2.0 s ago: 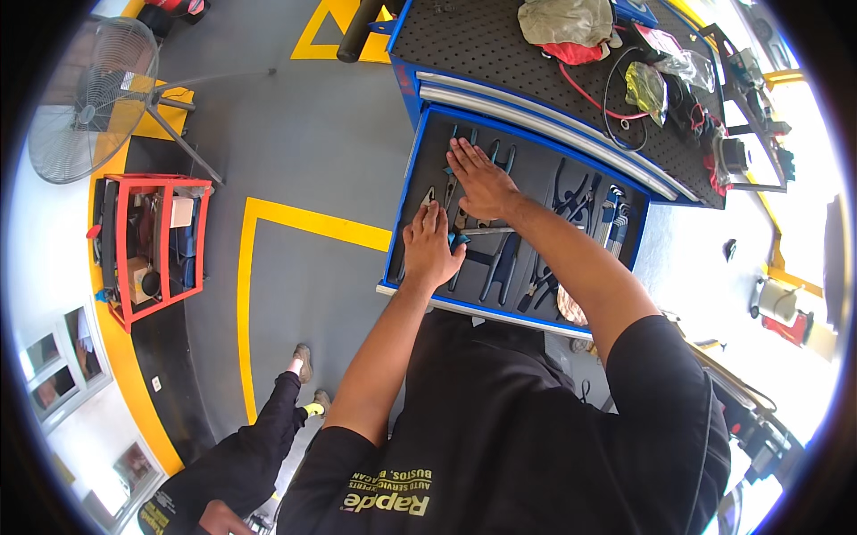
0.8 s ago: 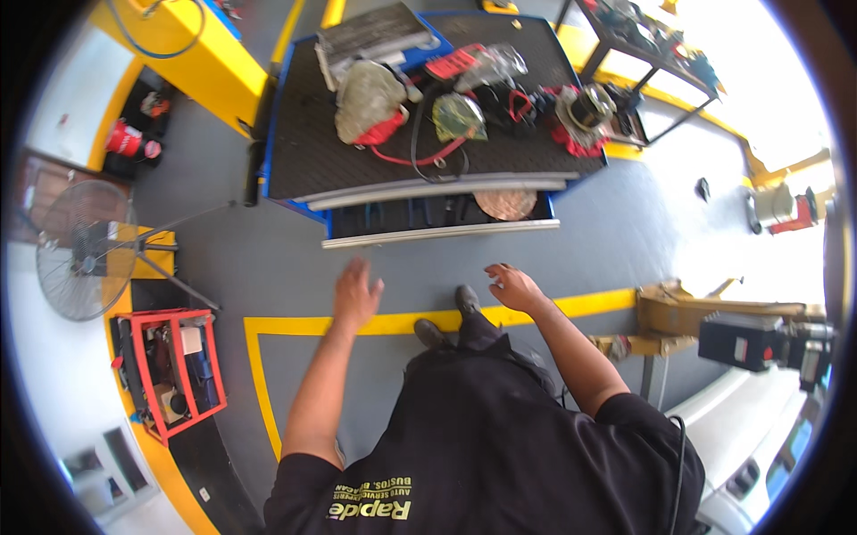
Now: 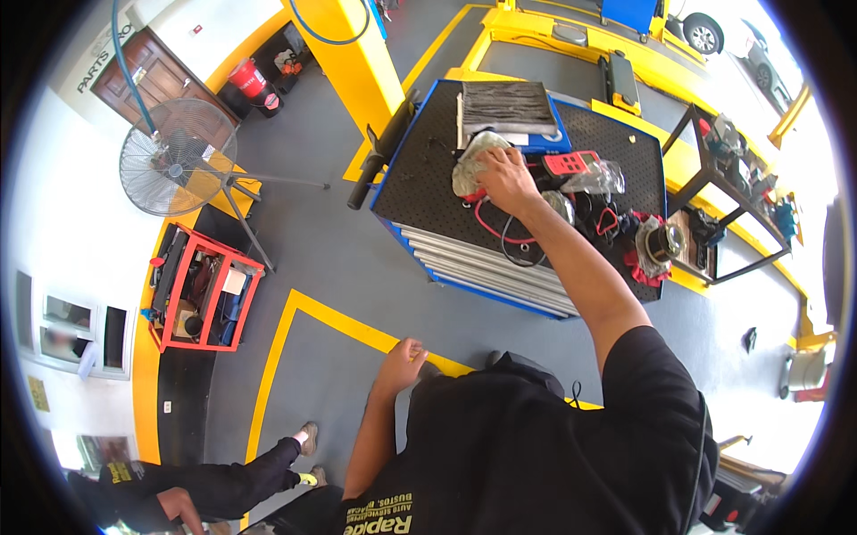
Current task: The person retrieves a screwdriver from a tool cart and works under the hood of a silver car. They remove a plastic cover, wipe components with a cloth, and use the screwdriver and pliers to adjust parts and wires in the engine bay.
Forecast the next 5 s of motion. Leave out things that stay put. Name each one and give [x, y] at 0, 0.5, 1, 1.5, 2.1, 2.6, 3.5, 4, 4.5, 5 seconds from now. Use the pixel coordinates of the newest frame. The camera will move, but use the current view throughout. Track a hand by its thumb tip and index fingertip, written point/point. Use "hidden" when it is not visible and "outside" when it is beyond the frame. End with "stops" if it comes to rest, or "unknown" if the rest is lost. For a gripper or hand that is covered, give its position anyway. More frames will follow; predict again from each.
grey and red work gloves: [478, 166] [487, 158] [329, 274] [414, 280] [405, 317] [376, 382] [370, 393] [390, 349] [210, 348] [187, 371]
silver wrench: hidden hidden [414, 183] [474, 171] [470, 228] [421, 316] [419, 337] hidden hidden hidden
blue drawer of wrenches: hidden hidden hidden [502, 257] [495, 291] [482, 328] [482, 328] [424, 303] hidden hidden
left hand: [424, 353]/[418, 346] [358, 349]/[355, 344] [308, 277]/[336, 271] [401, 254]/[418, 255] [396, 291]/[410, 292] [374, 361]/[383, 364] [370, 371]/[375, 377] [384, 329]/[391, 332] [208, 355]/[220, 344] [189, 374]/[186, 371]
right hand: [488, 184]/[477, 174] [481, 179]/[481, 176] [318, 302]/[317, 288] [485, 190]/[492, 185] [485, 261]/[489, 244] [424, 337]/[427, 317] [421, 282]/[431, 261] [378, 298]/[377, 276] [202, 351]/[203, 357] [178, 370]/[183, 376]

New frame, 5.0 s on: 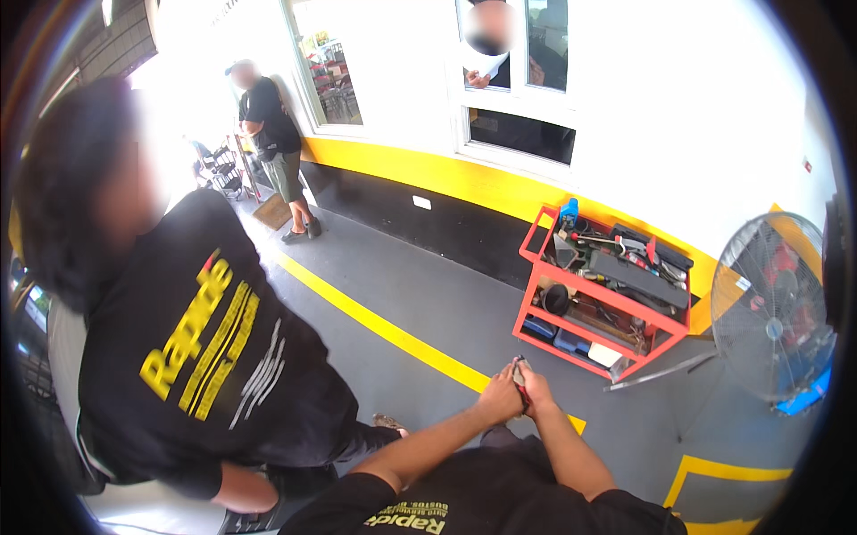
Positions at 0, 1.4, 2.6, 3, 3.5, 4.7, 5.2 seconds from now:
grey and red work gloves: [520, 381] [412, 163] [334, 233] [282, 247] [167, 258] [139, 249] [136, 257]
long black plastic cowl cover: [107, 355] [107, 355] [107, 355] [112, 352] [109, 341] [111, 311] [113, 311]
left hand: [518, 396]/[518, 376] [347, 176]/[376, 166] [310, 248]/[303, 250] [133, 345]/[117, 340] [126, 359]/[113, 352] [124, 298]/[111, 293] [119, 297]/[112, 295]
right hand: [520, 359]/[509, 364] [415, 147]/[404, 153] [315, 230]/[323, 236] [265, 245]/[272, 250] [152, 254]/[157, 260] [127, 249]/[128, 254] [122, 260]/[122, 264]

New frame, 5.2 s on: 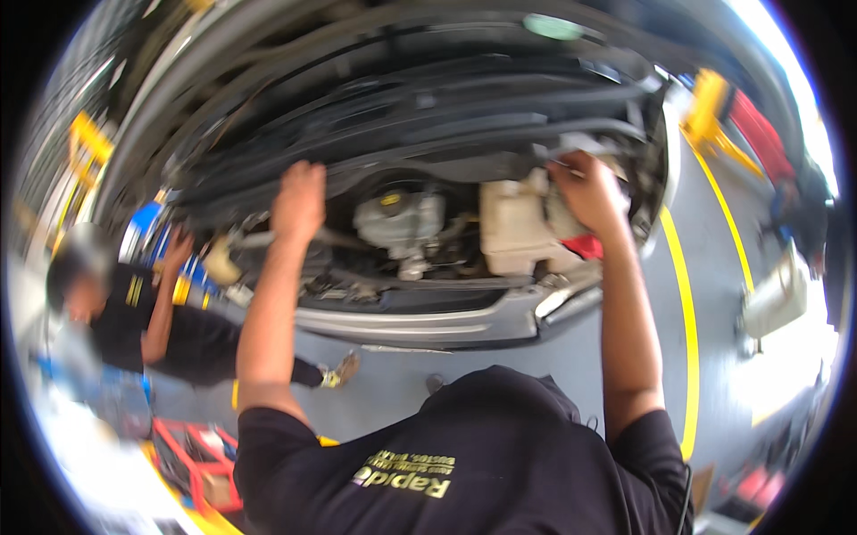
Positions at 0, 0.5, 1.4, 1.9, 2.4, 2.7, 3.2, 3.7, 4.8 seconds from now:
grey and red work gloves: [569, 225] [575, 222] [345, 239] [373, 175] [357, 176] [352, 170] [339, 199] hidden hidden
long black plastic cowl cover: [388, 150] [255, 198] [191, 238] [188, 239] [178, 247] [187, 233] [273, 146] [295, 99] [283, 69]
left hand: [311, 192]/[316, 170] [276, 211]/[259, 206] [260, 189]/[267, 200] [259, 191]/[266, 201] [257, 196]/[265, 201] [233, 217]/[241, 218] [233, 267]/[227, 267] [285, 309]/[277, 303] [326, 307]/[323, 306]
right hand: [551, 167]/[560, 163] [557, 170]/[562, 168] [320, 203]/[330, 182] [331, 199]/[321, 179] [328, 188]/[300, 161] [330, 191]/[302, 162] [339, 171]/[304, 146] [309, 180]/[302, 159] [319, 180]/[307, 153]

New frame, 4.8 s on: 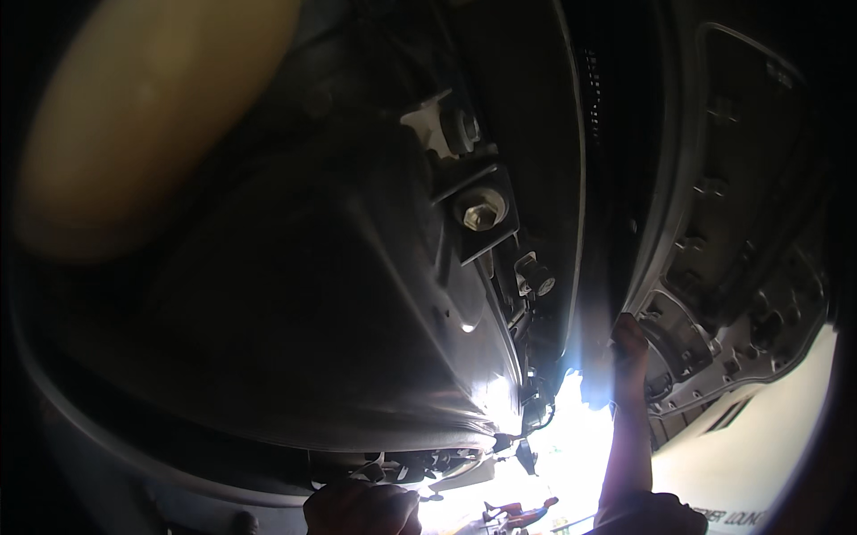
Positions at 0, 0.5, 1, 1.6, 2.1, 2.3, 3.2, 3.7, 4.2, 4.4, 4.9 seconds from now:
long black plastic cowl cover: [605, 201] [608, 245] [597, 262] [596, 247] [603, 168] [604, 167] [632, 89] [609, 141] [553, 126] [554, 109] [570, 149]
left hand: [399, 497]/[402, 497] [394, 494]/[400, 492] [411, 508]/[405, 490] [645, 343]/[620, 258] [710, 309]/[631, 182] [710, 287]/[617, 168] [669, 63]/[614, 48] outside/[550, 3] outside outside outside
right hand: [593, 355]/[598, 320] [595, 353]/[601, 319] [592, 353]/[602, 317] [590, 354]/[600, 306] [589, 349]/[601, 304] [588, 351]/[601, 304] [593, 358]/[603, 306] [593, 362]/[603, 309] [578, 361]/[586, 311] [575, 361]/[585, 310] [565, 364]/[574, 311]

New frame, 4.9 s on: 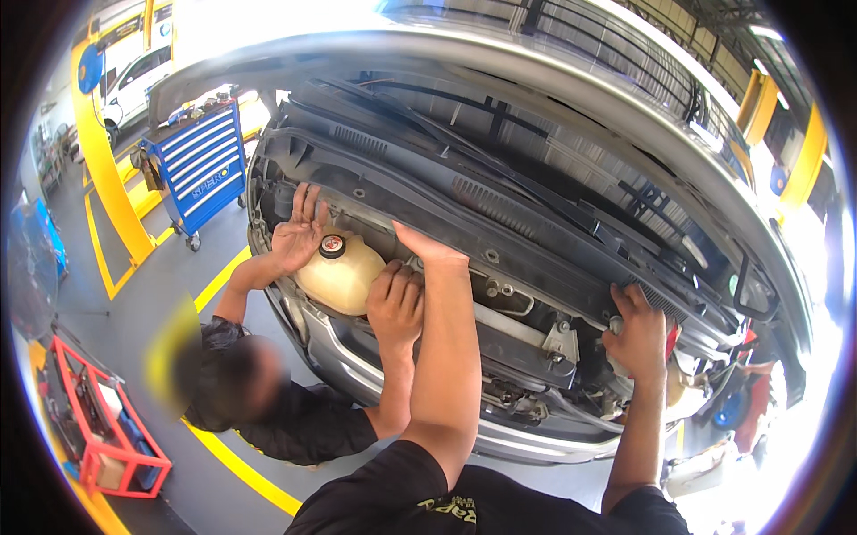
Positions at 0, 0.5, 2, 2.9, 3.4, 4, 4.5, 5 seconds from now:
grey and red work gloves: [620, 341] [658, 339] [649, 346] [594, 402] [591, 401] [576, 420] [551, 424] [516, 426]
long black plastic cowl cover: [475, 227] [482, 236] [586, 292] [587, 258] [626, 250] [640, 238] [643, 242] [653, 240]
left hand: [395, 196]/[417, 166] [394, 193]/[417, 162] [533, 250]/[559, 230] [540, 299]/[564, 276] [574, 288]/[622, 255] [572, 281]/[621, 241] [570, 277]/[622, 244] [583, 267]/[626, 239]
right hand: [613, 335]/[616, 289] [609, 333]/[614, 287] [600, 329]/[607, 300] [600, 382]/[618, 344] [586, 401]/[614, 373] [577, 398]/[609, 374] [566, 396]/[581, 377] [536, 412]/[550, 379]

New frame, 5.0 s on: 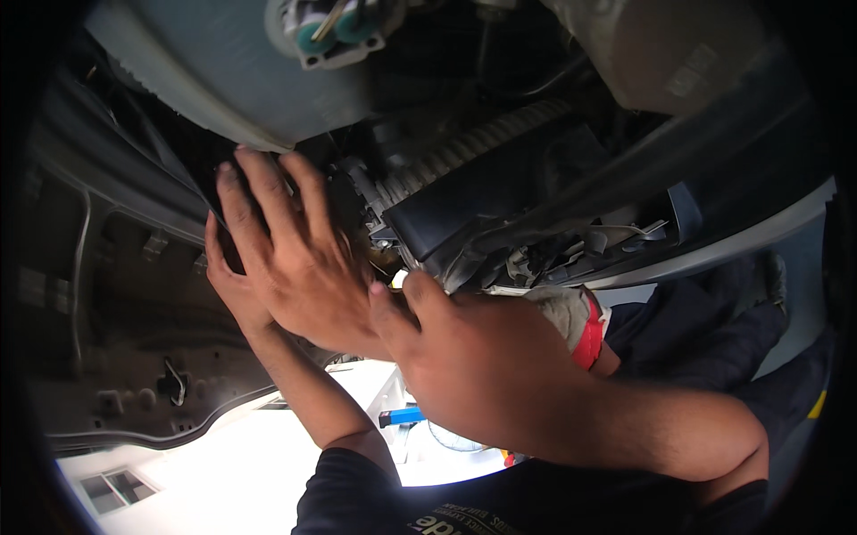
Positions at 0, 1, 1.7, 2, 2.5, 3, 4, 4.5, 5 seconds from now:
grey and red work gloves: [569, 321] [592, 324] outside hidden hidden hidden hidden hidden hidden
long black plastic cowl cover: [181, 154] [195, 114] [247, 102] [156, 119] [167, 56] hidden hidden hidden hidden
left hand: [272, 227]/[216, 199] [294, 239]/[227, 194] [313, 215]/[222, 185] [315, 209]/[250, 178] [312, 220]/[261, 189] unknown
right hand: [430, 355]/[396, 294] [454, 347]/[434, 263] [450, 481]/[395, 392] unknown

